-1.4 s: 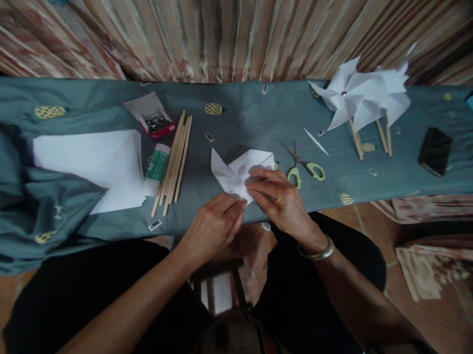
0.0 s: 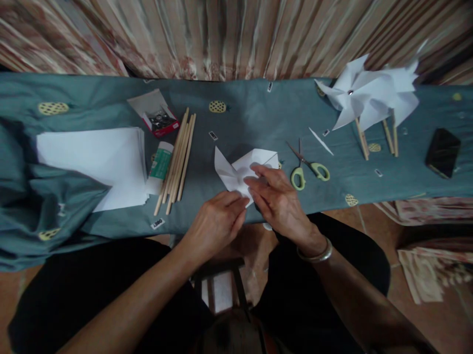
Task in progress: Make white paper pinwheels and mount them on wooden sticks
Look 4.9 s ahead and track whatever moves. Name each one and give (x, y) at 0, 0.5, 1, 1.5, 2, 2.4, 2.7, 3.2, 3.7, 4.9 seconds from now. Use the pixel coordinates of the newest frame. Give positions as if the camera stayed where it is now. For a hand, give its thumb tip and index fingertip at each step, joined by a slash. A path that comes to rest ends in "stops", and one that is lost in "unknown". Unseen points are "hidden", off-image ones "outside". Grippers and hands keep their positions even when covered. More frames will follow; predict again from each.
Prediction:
left hand: (244, 209)/(251, 204) (243, 209)/(250, 204) (245, 213)/(248, 206) (244, 211)/(247, 207) (244, 210)/(248, 206) (235, 200)/(241, 195) (221, 186)/(230, 182) (251, 214)/(251, 204) (245, 212)/(245, 211) (245, 221)/(254, 211)
right hand: (255, 191)/(242, 182) (250, 201)/(239, 182) (247, 203)/(235, 180) (248, 197)/(233, 179) (273, 169)/(267, 144) (280, 159)/(273, 143) (283, 171)/(277, 154) (281, 182)/(277, 163) (291, 191)/(270, 187) (253, 187)/(246, 185)

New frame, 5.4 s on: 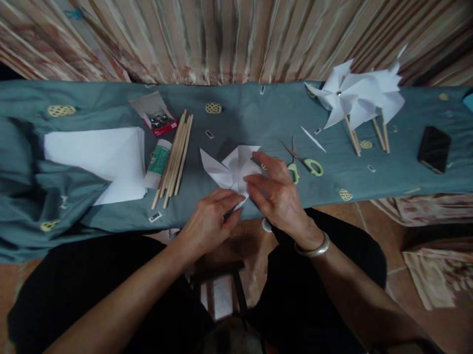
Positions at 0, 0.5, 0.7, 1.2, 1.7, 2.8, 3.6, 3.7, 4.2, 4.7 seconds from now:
left hand: (239, 208)/(249, 202) (239, 205)/(250, 202) (239, 204)/(250, 203) (239, 204)/(249, 202) (238, 204)/(248, 201) (237, 205)/(249, 201) (235, 208)/(246, 203) (230, 202)/(238, 199) (211, 189)/(218, 185) (215, 191)/(210, 182)

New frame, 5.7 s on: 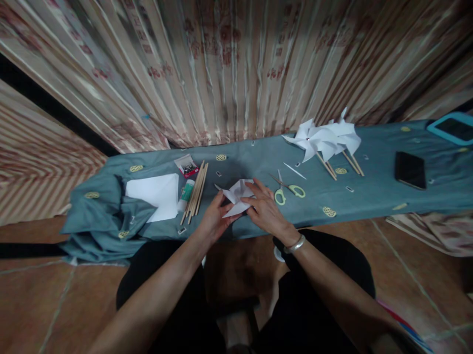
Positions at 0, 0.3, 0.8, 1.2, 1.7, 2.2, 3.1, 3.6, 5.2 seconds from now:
white paper pinwheel: (238, 198) (237, 194) (233, 192) (233, 194) (235, 191) (240, 192) (240, 195) (232, 190) (128, 161)
left hand: (225, 191)/(235, 191) (230, 187)/(236, 189) (238, 195)/(234, 190) (238, 195)/(234, 191) (237, 194)/(232, 187) (241, 195)/(235, 189) (240, 199)/(235, 192) (234, 193)/(230, 187) (136, 162)/(128, 162)
right hand: (249, 206)/(238, 201) (249, 208)/(238, 195) (248, 214)/(232, 193) (248, 212)/(232, 195) (251, 192)/(264, 168) (243, 193)/(248, 179) (239, 198)/(244, 186) (231, 192)/(238, 180) (186, 167)/(185, 165)

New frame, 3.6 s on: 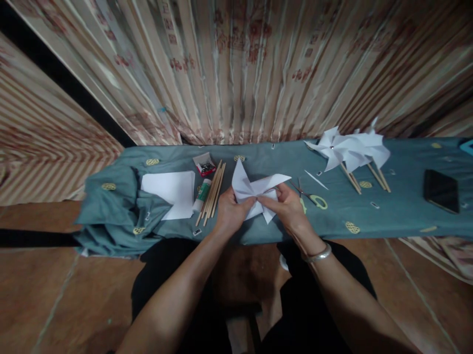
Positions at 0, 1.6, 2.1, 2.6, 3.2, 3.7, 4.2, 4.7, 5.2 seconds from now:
white paper pinwheel: (256, 195) (155, 154) (161, 155) (162, 154) (218, 169) (248, 183) (250, 186) stops
left hand: (257, 198)/(252, 191) (164, 156)/(155, 156) (168, 155)/(162, 156) (171, 155)/(163, 155) (223, 173)/(216, 170) (252, 186)/(245, 180) (259, 190)/(253, 184) stops
right hand: (257, 197)/(262, 185) (203, 164)/(201, 162) unknown

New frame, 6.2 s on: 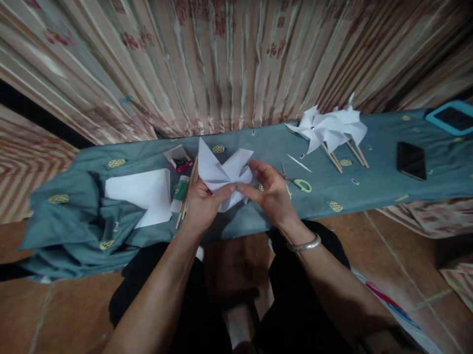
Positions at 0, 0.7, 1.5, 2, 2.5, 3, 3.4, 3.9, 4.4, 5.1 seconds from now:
left hand: (239, 185)/(233, 177) (239, 187)/(233, 179) (237, 187)/(229, 180) (237, 188)/(227, 181) stops
right hand: (236, 186)/(248, 166) (237, 186)/(250, 158) (236, 186)/(247, 160) (236, 187)/(245, 164) (236, 189)/(243, 169) (235, 188)/(242, 170) (235, 187)/(242, 170) (234, 189)/(242, 173) stops

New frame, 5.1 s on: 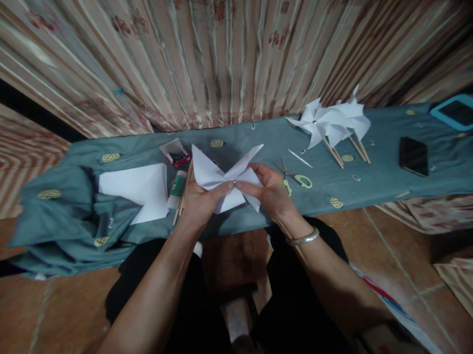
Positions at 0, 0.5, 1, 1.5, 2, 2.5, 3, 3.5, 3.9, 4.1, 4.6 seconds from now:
white paper pinwheel: (231, 182) (231, 182) (230, 181) (231, 182) (230, 184) (230, 183) (231, 184) (230, 190) (230, 191) (231, 194) (240, 189)
silver thumbtack: (234, 183) (233, 184) (233, 183) (234, 183) (233, 186) (235, 185) (235, 186) (233, 192) (233, 192) (235, 195) (243, 191)
left hand: (234, 184)/(225, 180) (234, 185)/(226, 180) (232, 185)/(224, 180) (235, 185)/(224, 179) (234, 185)/(223, 181) (234, 185)/(225, 181) (234, 188)/(226, 180) (233, 191)/(225, 178) (234, 192)/(224, 178) (236, 194)/(227, 184) (213, 182)/(218, 184)
right hand: (233, 183)/(239, 169) (231, 184)/(240, 171) (232, 183)/(241, 169) (233, 183)/(241, 171) (235, 187)/(242, 172) (236, 185)/(243, 171) (235, 187)/(240, 172) (233, 192)/(240, 180) (232, 194)/(240, 180) (234, 195)/(242, 183) (244, 194)/(251, 182)

